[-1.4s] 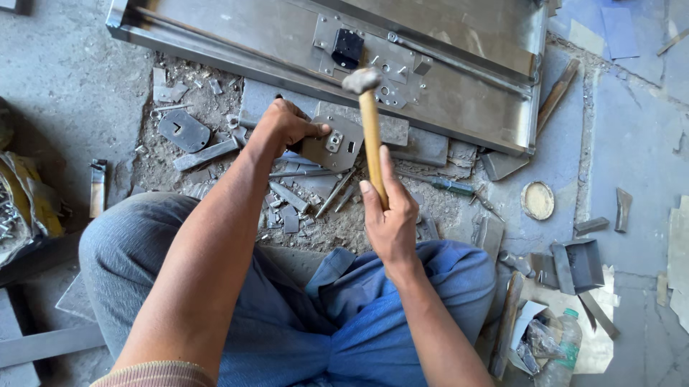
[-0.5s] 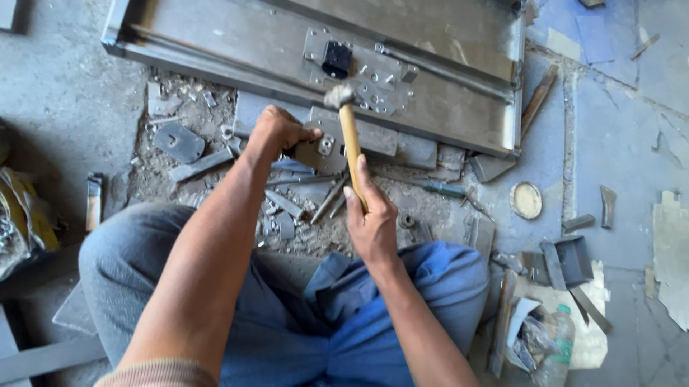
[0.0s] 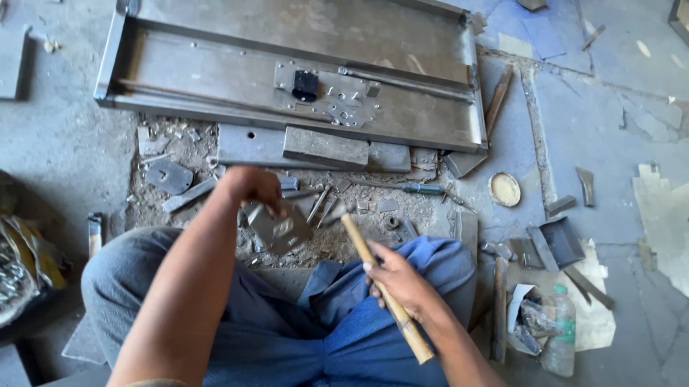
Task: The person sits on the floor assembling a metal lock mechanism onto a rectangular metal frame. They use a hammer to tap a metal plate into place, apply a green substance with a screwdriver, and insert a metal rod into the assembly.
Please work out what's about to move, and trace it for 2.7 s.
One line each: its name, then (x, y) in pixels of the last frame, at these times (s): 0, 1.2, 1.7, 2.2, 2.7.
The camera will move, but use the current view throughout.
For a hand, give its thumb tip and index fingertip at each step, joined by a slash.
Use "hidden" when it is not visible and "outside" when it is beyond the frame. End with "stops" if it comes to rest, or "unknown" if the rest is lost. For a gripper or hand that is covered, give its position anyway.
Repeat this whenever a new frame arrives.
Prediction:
wooden-handled hammer: (382, 282) (366, 298) stops
slotted metal lock plate with central hub: (281, 228) (272, 246) stops
long thin metal rod with eyelet: (224, 101) hidden (276, 109) (194, 129) (176, 145)
rectangular steel block: (326, 147) (326, 147) (362, 153) (338, 137) (333, 142)
right hand: (363, 267)/(364, 240) (332, 168)/(337, 156) (386, 148)/(399, 136) (366, 143)/(375, 129) (369, 150)/(377, 139)

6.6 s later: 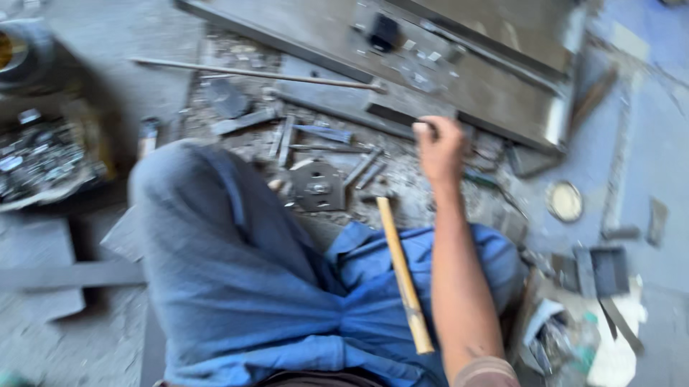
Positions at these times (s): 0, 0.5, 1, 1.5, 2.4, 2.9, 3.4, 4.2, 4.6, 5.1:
long thin metal rod with eyelet: (258, 74) (258, 74) (258, 74) (258, 74) (270, 65) (264, 60) (261, 61) (254, 64) (259, 58) (245, 64)
right hand: (420, 126)/(423, 120) (383, 180)/(387, 171) (454, 108)/(462, 105) (440, 154)/(412, 149) (417, 139)/(417, 136) (396, 88)/(400, 83) (391, 84)/(394, 79) (422, 89)/(428, 88) (430, 108)/(435, 87) (459, 95)/(471, 95)

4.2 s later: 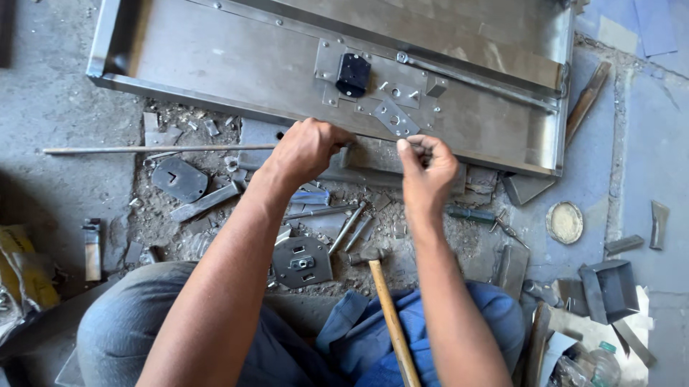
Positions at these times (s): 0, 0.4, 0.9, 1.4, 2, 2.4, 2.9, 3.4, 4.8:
long thin metal rod with eyelet: (196, 148) (207, 138) (191, 144) (182, 165) (234, 164) stops
green-handled screwdriver: (458, 212) (458, 212) (458, 212) (458, 212) (458, 212) (443, 206) (473, 214) (524, 213) (487, 276)
gray grease container: outside outside outside outside hidden hidden hidden (385, 163) (379, 163)
left hand: (337, 141)/(353, 137) (334, 140)/(347, 98) (326, 157)/(332, 124) (330, 116)/(340, 93) (225, 170)/(224, 147) (178, 164)/(173, 140) (196, 145)/(187, 114) (387, 202)/(378, 154) (366, 184)/(323, 134)
right hand: (400, 144)/(407, 142) (411, 162)/(414, 138) (441, 138)/(453, 135) (458, 160)/(465, 154) (531, 241)/(535, 233) (464, 218)/(470, 198) (496, 224)/(501, 216) (526, 252)/(542, 228) (503, 327)/(519, 300)

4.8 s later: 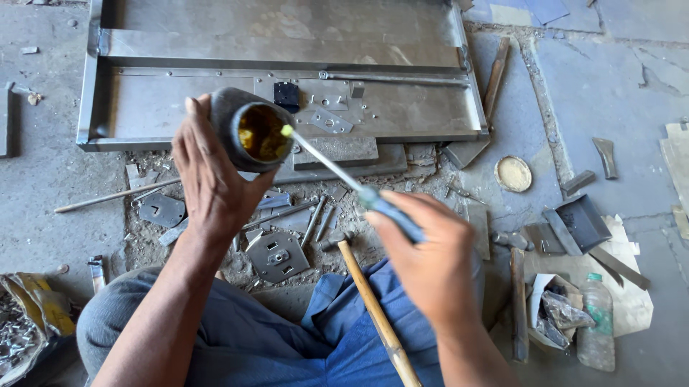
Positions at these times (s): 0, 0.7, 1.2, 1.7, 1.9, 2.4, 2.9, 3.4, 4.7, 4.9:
green-handled screwdriver: (357, 187) (355, 123) (359, 126) (370, 129) (342, 159) (292, 183) (288, 182) (283, 174) (259, 182) (259, 183)
gray grease container: (251, 129) hidden hidden hidden outside hidden hidden hidden hidden hidden
left hand: (276, 164)/(189, 111) (54, 187)/(19, 179) unknown
right hand: (373, 216)/(379, 193) (362, 140)/(368, 131) (381, 148)/(374, 134) (385, 161)/(385, 143) (356, 191)/(353, 176) (340, 179)/(335, 170) (349, 159)/(326, 134) (359, 162)/(360, 155) (357, 130)/(335, 114) (355, 130)/(335, 116)

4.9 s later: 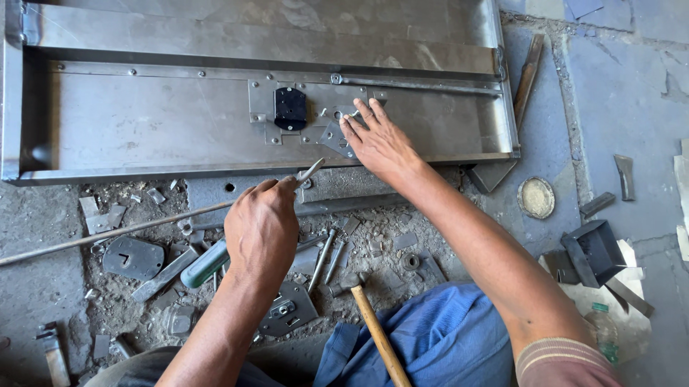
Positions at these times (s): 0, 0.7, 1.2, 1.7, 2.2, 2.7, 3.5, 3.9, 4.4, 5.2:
small flat metal strip with holes: (335, 140) (333, 141) (336, 157) stops
left hand: (283, 197)/(292, 185) (287, 198)/(295, 184) (283, 197)/(297, 182) (284, 196)/(296, 181) (289, 195)/(294, 185) (289, 197)/(296, 189) (293, 198)/(298, 190) (294, 200)/(298, 193) (295, 204)/(299, 194) (293, 209)/(295, 204)
right hand: (365, 139)/(342, 117) (366, 144)/(336, 122) (369, 139)/(341, 131) (361, 133)/(347, 81) (336, 136)/(329, 87) (371, 127)/(366, 80) (373, 141)/(358, 102) (366, 147)/(351, 112) (363, 126)/(357, 83) (394, 128)/(400, 84)

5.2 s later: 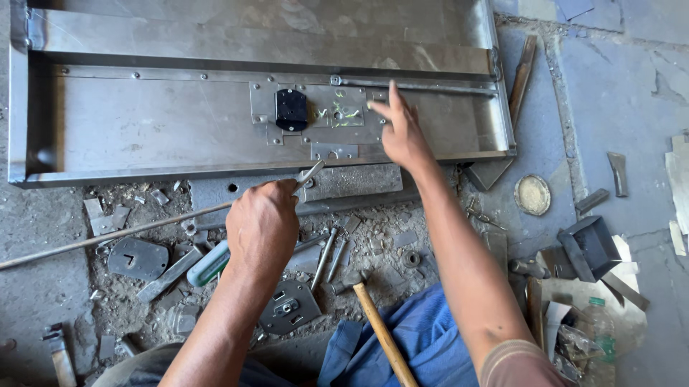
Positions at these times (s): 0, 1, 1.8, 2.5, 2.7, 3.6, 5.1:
green-handled screwdriver: (256, 223) (259, 221) (258, 220) (256, 219) (269, 208) (266, 224) (253, 213)
left hand: (291, 199)/(292, 194) (291, 196)/(293, 194) (292, 195)/(293, 193) (290, 194)/(289, 190) (295, 177)/(290, 184) (307, 197)/(307, 192) (291, 190)/(297, 190)
right hand: (388, 121)/(394, 77) (317, 152)/(343, 103) (334, 148)/(362, 98) (347, 140)/(376, 97) (364, 167)/(381, 121) (369, 194)/(345, 164) (365, 104)/(370, 58)

